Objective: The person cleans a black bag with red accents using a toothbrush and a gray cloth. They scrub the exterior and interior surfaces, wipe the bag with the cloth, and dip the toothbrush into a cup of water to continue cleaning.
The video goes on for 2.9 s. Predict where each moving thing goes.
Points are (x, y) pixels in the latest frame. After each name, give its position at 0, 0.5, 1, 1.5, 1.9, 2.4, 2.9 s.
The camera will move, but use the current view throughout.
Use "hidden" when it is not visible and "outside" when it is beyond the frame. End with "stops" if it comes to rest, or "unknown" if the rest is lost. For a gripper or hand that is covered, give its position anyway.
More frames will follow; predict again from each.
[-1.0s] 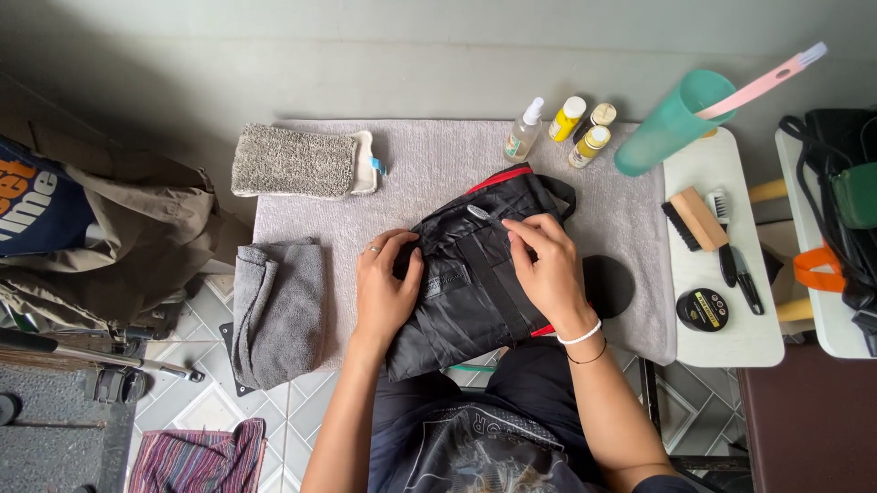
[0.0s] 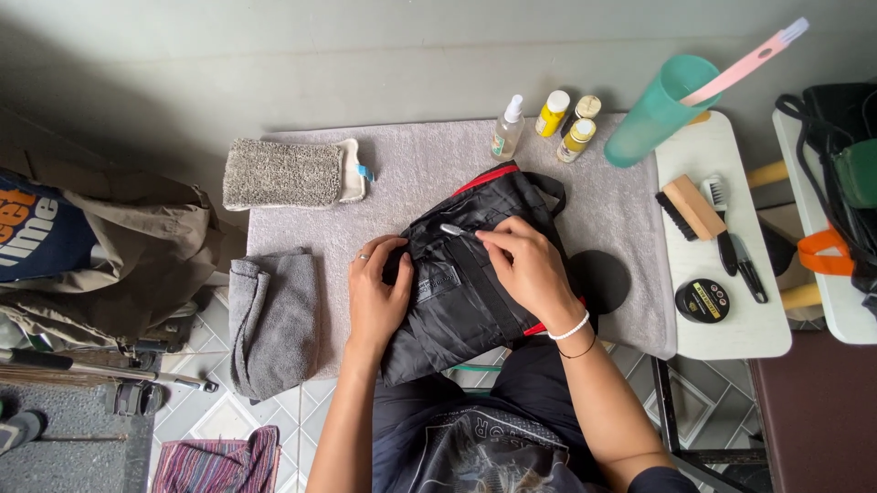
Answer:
small gray-white toothbrush: (465, 233) (468, 229) (459, 227) (450, 245) (461, 234) stops

